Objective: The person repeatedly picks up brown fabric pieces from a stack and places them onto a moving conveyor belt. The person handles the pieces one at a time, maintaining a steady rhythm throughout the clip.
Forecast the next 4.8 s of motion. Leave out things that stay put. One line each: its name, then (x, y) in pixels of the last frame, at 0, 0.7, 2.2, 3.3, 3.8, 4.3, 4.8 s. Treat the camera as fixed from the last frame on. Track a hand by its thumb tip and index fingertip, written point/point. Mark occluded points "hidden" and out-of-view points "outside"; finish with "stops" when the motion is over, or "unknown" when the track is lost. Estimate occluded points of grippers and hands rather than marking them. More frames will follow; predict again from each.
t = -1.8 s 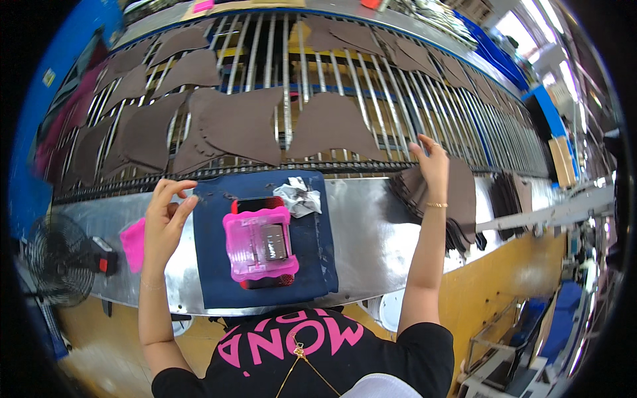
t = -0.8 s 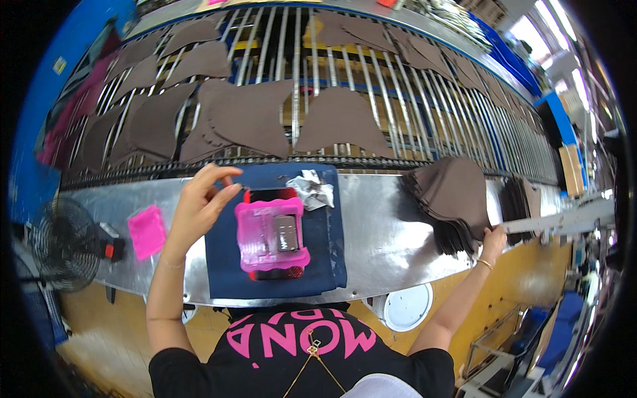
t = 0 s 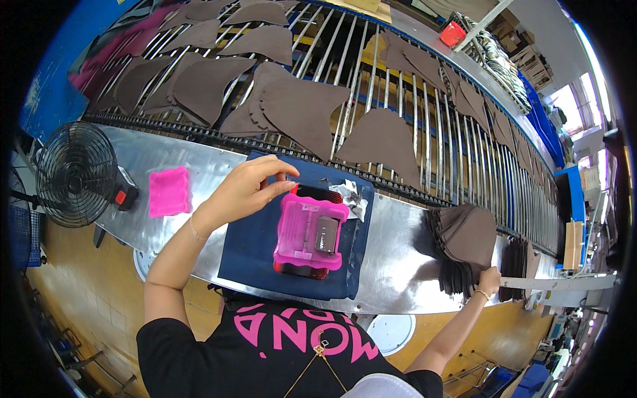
brown fabric piece: (471, 239) (474, 140) (454, 185) (322, 123) stops
brown fabric piece: hidden hidden hidden (470, 238) (484, 235) (386, 101) (333, 167)
left hand: (291, 186)/(296, 176) (346, 169)/(345, 130) (396, 128)/(400, 95) (254, 133)/(253, 106) (295, 156)/(298, 126) (245, 127)/(247, 115) (198, 190)/(191, 184)
right hand: (485, 272)/(489, 273) (493, 225)/(505, 216) (481, 220)/(482, 221) (479, 272)/(480, 280) (508, 265)/(510, 262) (410, 203)/(417, 197) (362, 234)/(363, 229)

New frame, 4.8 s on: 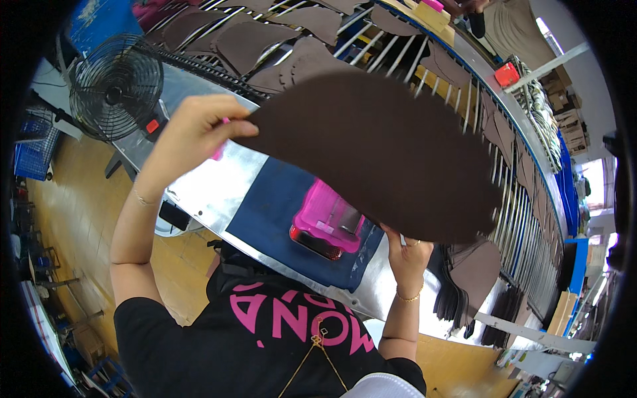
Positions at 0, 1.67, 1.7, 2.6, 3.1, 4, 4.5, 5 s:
brown fabric piece: (383, 149) (401, 89) stops
brown fabric piece: (476, 271) (476, 271) (476, 271) (471, 270) (476, 272) (507, 147) (381, 102) (421, 249)
left hand: (247, 130)/(242, 123) (356, 76)/(375, 43) (352, 81)/(370, 47) (339, 121)/(359, 88) (345, 132)/(364, 101) (401, 150)/(405, 123) (222, 94)/(222, 94) (329, 192)/(331, 188)
right hand: (385, 227)/(389, 222) (431, 154)/(437, 163) (436, 159)/(442, 169) (472, 297)/(474, 313) (476, 298)/(484, 312) (511, 246)/(511, 228) (367, 204)/(372, 198) (415, 274)/(421, 269)

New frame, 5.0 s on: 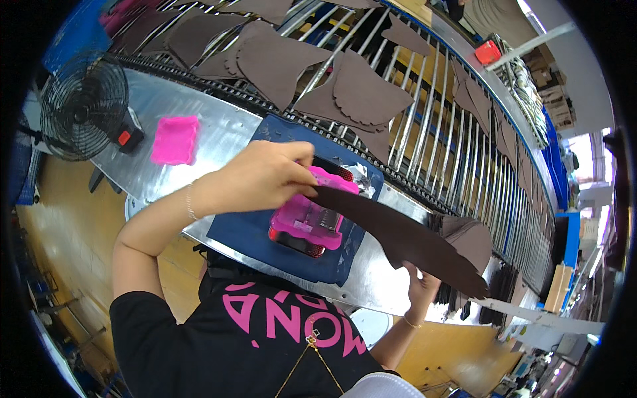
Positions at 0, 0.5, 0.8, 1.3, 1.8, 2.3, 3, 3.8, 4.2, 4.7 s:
brown fabric piece: (408, 239) (485, 223) (432, 134) (374, 111) (365, 95) stops
brown fabric piece: (473, 244) (473, 244) (473, 244) (477, 253) (558, 186) (361, 83) (423, 264) (368, 1) (341, 24) (345, 27)
left hand: (305, 190)/(306, 185) (496, 193)/(491, 174) (402, 96)/(400, 99) (347, 89)/(338, 80) (401, 159)/(409, 124) (196, 89)/(196, 87) (332, 216)/(333, 208) (222, 161)/(218, 149) (217, 169)/(212, 160) (234, 162)/(230, 148)
right hand: (405, 262)/(411, 257) (512, 278)/(512, 273) (483, 291)/(486, 292) (470, 289)/(479, 292) (530, 272)/(525, 264) (347, 199)/(353, 192) (438, 282)/(439, 278) (397, 44)/(397, 42) (363, 49)/(364, 49) (388, 51)/(395, 48)

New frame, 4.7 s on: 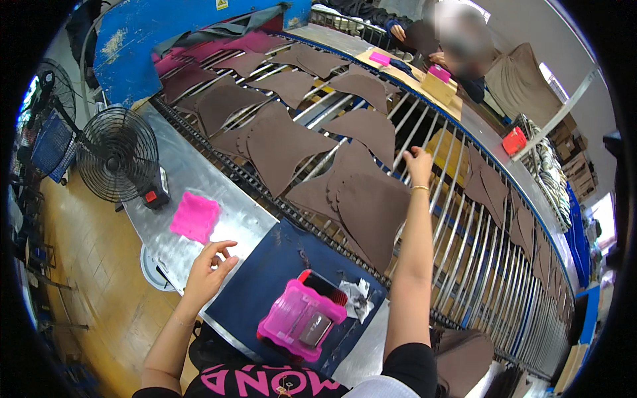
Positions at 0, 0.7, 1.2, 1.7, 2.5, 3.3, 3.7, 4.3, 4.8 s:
brown fabric piece: (466, 358) (463, 356) (478, 359) (411, 221) (392, 356) (423, 255) (414, 250) stops
left hand: (236, 261)/(235, 247) (282, 261)/(289, 253) (281, 258)/(287, 252) (261, 213)/(260, 218) (286, 310)/(294, 306) (267, 270)/(275, 243) (271, 260)/(284, 236) (280, 271)/(290, 245) (286, 281)/(295, 255)
right hand: (404, 152)/(412, 149) (455, 392)/(458, 397) (489, 392)/(492, 390) (395, 332)/(411, 324) (395, 370)/(398, 369) (448, 289)/(450, 283) (472, 364)/(475, 370) (456, 383)/(459, 395) (460, 393)/(467, 393)

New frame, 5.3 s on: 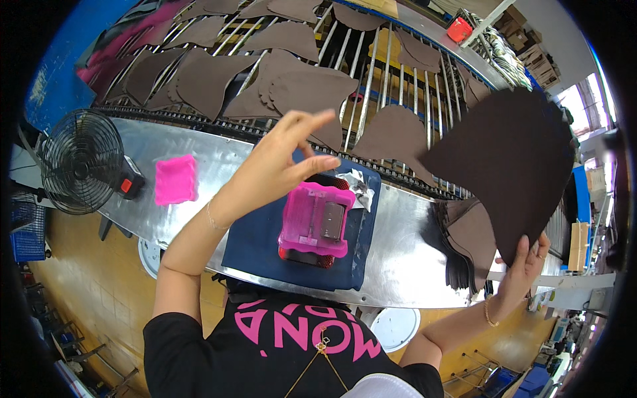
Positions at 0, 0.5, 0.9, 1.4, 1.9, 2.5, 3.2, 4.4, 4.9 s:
brown fabric piece: (510, 164) (332, 106) (373, 209) (471, 233) (389, 119) (368, 125) stops
brown fabric piece: (474, 237) (474, 237) (474, 237) (474, 237) (474, 237) (480, 231) (483, 228) (387, 221) (452, 211)
left hand: (330, 162)/(332, 125) (169, 149)/(172, 142) (263, 195)/(266, 188) (380, 201)/(378, 195) (251, 111)/(252, 94) (247, 119)/(247, 97) (270, 140)/(270, 112) (278, 197)/(276, 191) (445, 145)/(439, 149)
right hand: (527, 239)/(532, 229) (338, 208)/(344, 200) (393, 238)/(394, 232) (505, 258)/(512, 250) (411, 148)/(415, 144) (483, 258)/(490, 267) (500, 254)/(504, 249) (397, 247)/(399, 244) (497, 265)/(505, 252)

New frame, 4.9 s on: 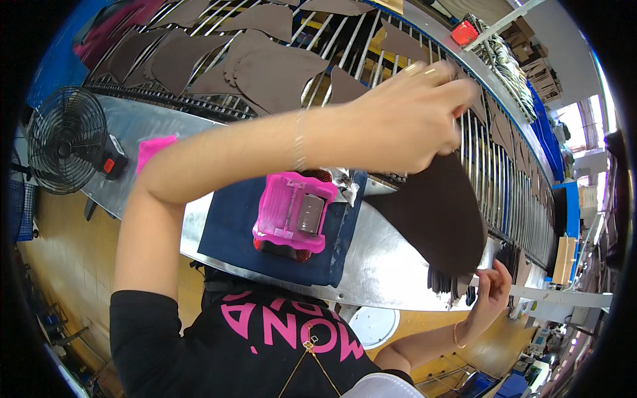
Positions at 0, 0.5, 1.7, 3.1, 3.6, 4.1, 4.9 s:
brown fabric piece: (440, 214) (440, 123) (348, 97) stops
brown fabric piece: (468, 237) (468, 237) (457, 236) (299, 139) (442, 244) (384, 31) (330, 36)
left hand: (438, 144)/(431, 147) (517, 62)/(526, 64) (289, 109)/(320, 61) (168, 156)/(166, 161) (328, 220)/(323, 209) (229, 121)/(230, 105) (195, 153)/(196, 147)
right hand: (482, 273)/(492, 261) (448, 162)/(448, 162) (465, 260)/(471, 271) (333, 217)/(335, 207) (449, 274)/(451, 272) (414, 86)/(416, 82) (354, 60)/(352, 58)

